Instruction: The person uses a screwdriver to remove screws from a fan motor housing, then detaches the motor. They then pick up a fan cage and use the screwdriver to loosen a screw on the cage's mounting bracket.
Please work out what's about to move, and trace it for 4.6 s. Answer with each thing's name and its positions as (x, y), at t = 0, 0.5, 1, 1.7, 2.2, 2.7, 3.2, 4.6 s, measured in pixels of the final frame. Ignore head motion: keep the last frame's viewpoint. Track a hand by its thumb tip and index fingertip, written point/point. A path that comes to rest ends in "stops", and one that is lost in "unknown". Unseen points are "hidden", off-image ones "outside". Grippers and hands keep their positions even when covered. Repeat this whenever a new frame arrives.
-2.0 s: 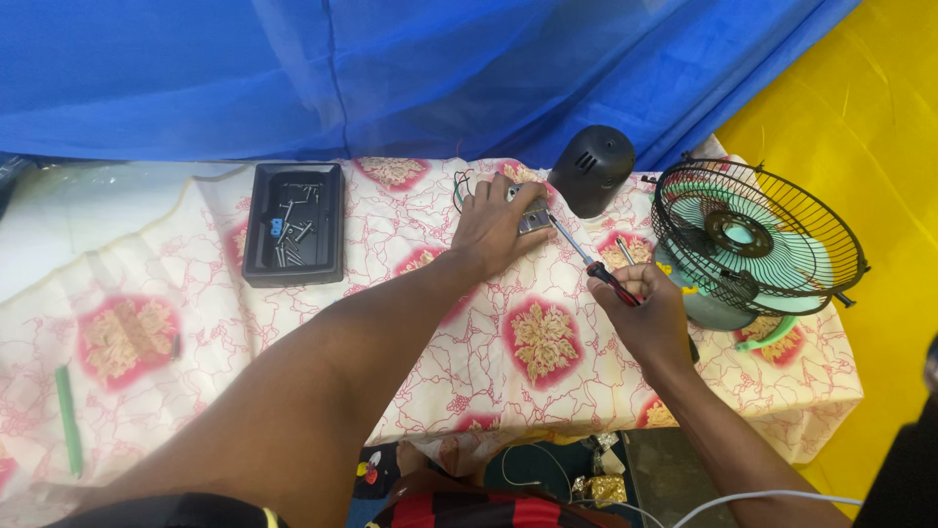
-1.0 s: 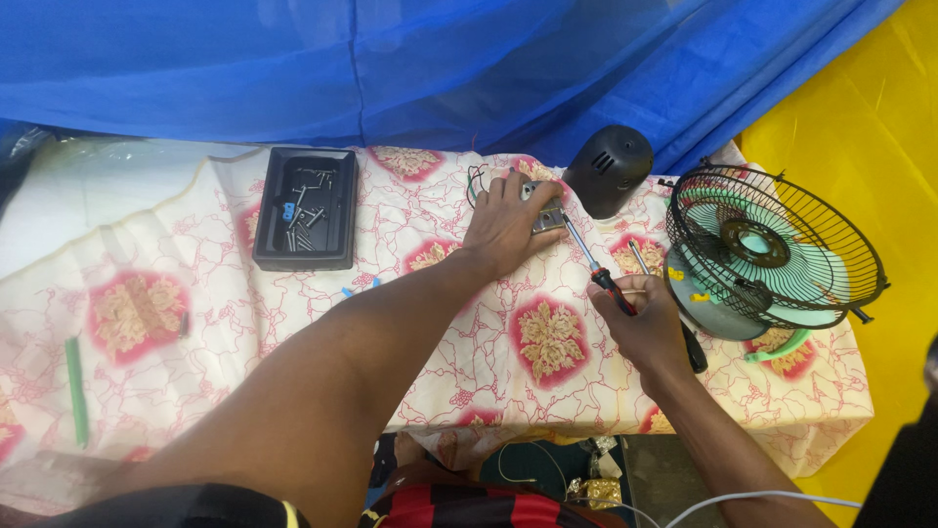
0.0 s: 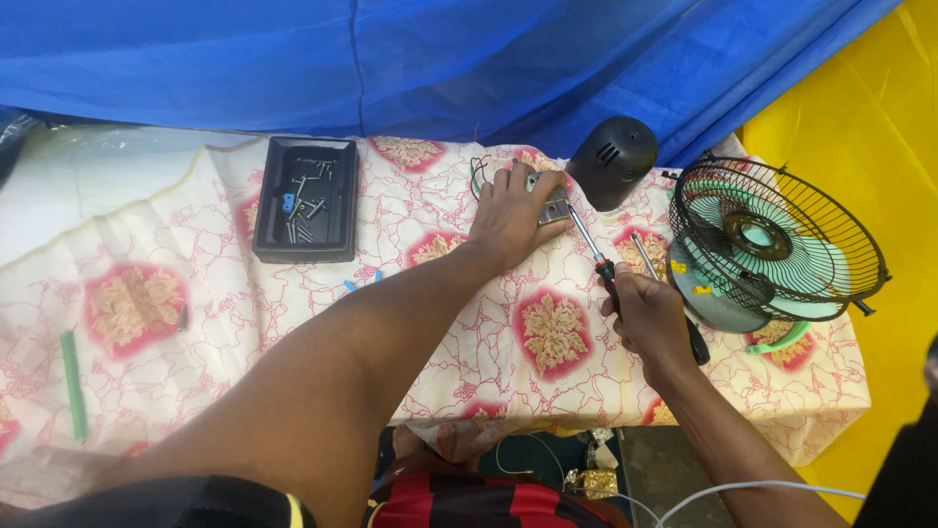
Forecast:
right hand: (616, 269)/(607, 305) (617, 271)/(598, 305) (615, 271)/(603, 300) (595, 279)/(607, 282) (595, 275)/(608, 279) (594, 274)/(608, 278) (588, 275)/(600, 277) (602, 271)/(592, 293)

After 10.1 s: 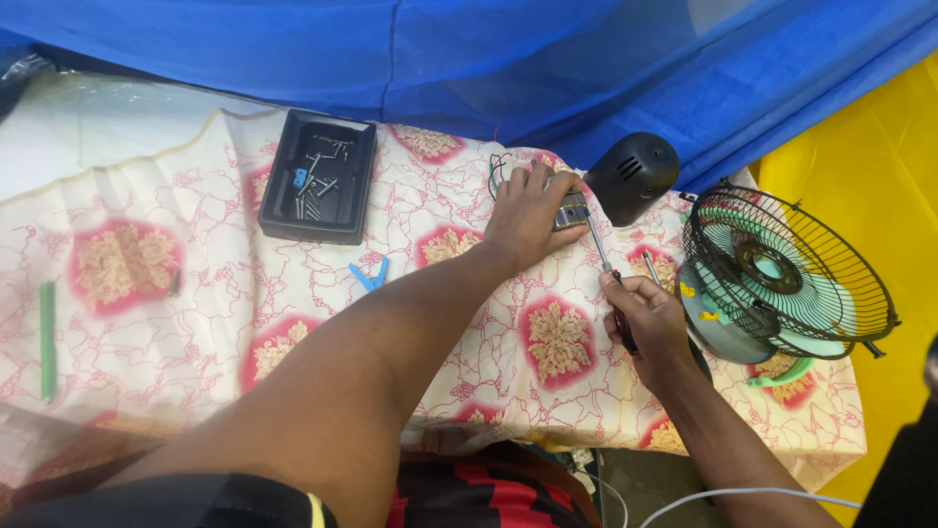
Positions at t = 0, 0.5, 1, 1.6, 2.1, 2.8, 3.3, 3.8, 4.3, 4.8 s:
right hand: (608, 280)/(609, 292) (610, 284)/(617, 291) (597, 290)/(608, 291) (589, 293)/(610, 287) (610, 283)/(610, 291) (619, 275)/(605, 293) (609, 282)/(619, 280) (619, 269)/(604, 277) (597, 287)/(600, 255) (597, 283)/(613, 265)

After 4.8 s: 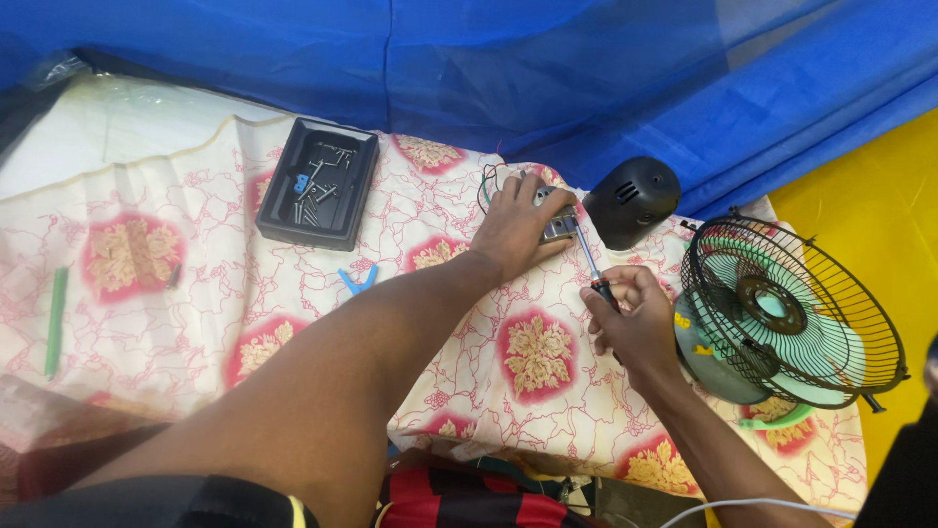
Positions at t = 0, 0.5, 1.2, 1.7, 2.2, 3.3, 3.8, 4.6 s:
red and black screwdriver: (599, 283) (603, 275) (604, 277) (612, 295) (621, 294) (621, 295) stops
metal fan motor with wires: (553, 214) (549, 212) (553, 209) (547, 199) (534, 208) (529, 211) (530, 216) (533, 226)
left hand: (568, 245)/(572, 199) (570, 243)/(573, 197) (574, 239)/(572, 193) (566, 226)/(537, 175) (546, 242)/(512, 180) (546, 240)/(512, 174) (546, 241)/(511, 180) (324, 168)/(310, 168)
right hand: (587, 296)/(605, 279) (596, 284)/(601, 273) (598, 280)/(600, 273) (605, 305)/(619, 285) (609, 302)/(620, 295) (606, 304)/(620, 314) (603, 304)/(620, 321) (602, 309)/(617, 322)

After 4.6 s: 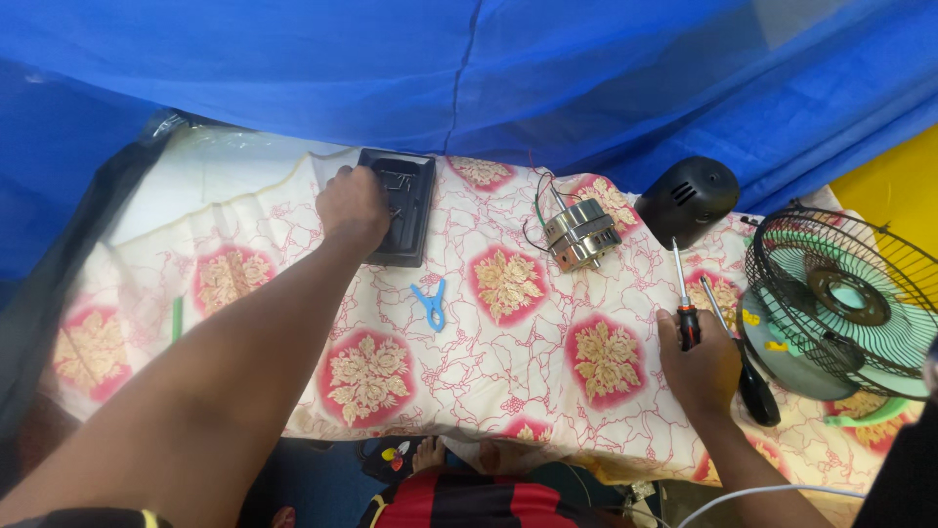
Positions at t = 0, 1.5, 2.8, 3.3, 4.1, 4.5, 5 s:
red and black screwdriver: (686, 308) (654, 312) (659, 309) (652, 297) (658, 311) stops
metal fan motor with wires: (582, 235) (582, 235) (599, 233) (599, 225) (597, 224) (596, 226) (597, 234)
small metal screw: hidden (570, 179) hidden hidden (627, 240) (624, 243) (618, 244)
left hand: (381, 187)/(369, 188) (602, 190)/(603, 186) (621, 245)/(607, 216) (618, 258)/(579, 197) (605, 257)/(592, 188) (602, 262)/(591, 188) (601, 271)/(600, 194)
right hand: (660, 317)/(678, 331) (661, 316)/(681, 308) (661, 309)/(666, 304) (649, 292)/(654, 287) (635, 243)/(640, 244) (630, 235)/(630, 233) (625, 245)/(636, 247)

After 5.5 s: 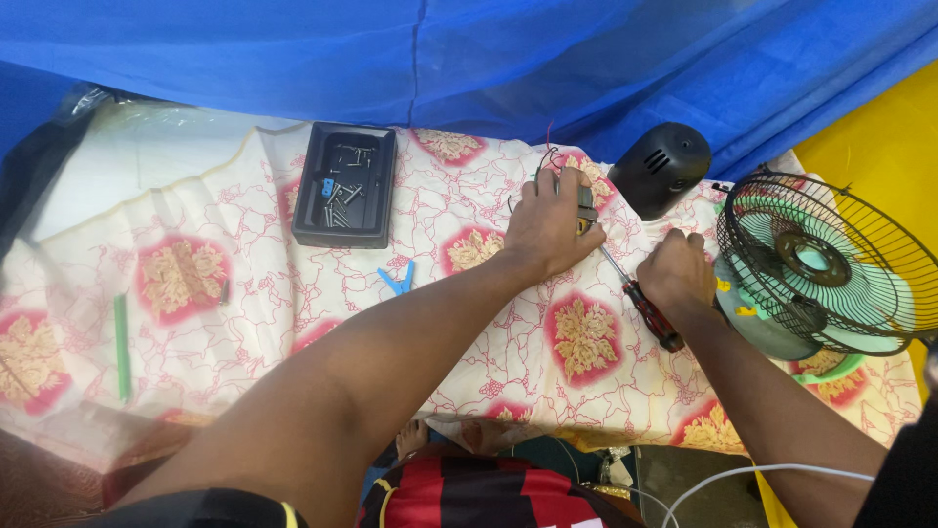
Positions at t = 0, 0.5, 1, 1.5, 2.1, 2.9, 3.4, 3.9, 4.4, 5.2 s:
small metal screw: hidden hidden hidden hidden (626, 206) (592, 197) (604, 195) (599, 197) stops
left hand: (600, 234)/(576, 176) (588, 241)/(584, 191) stops
right hand: (657, 256)/(669, 247) (678, 256)/(667, 245) (681, 255)/(680, 237) (676, 250)/(693, 237) (626, 211)/(639, 197) (591, 206)/(598, 187) (609, 205)/(619, 186) (599, 213)/(607, 190) (598, 210)/(612, 188) (597, 218)/(604, 186)

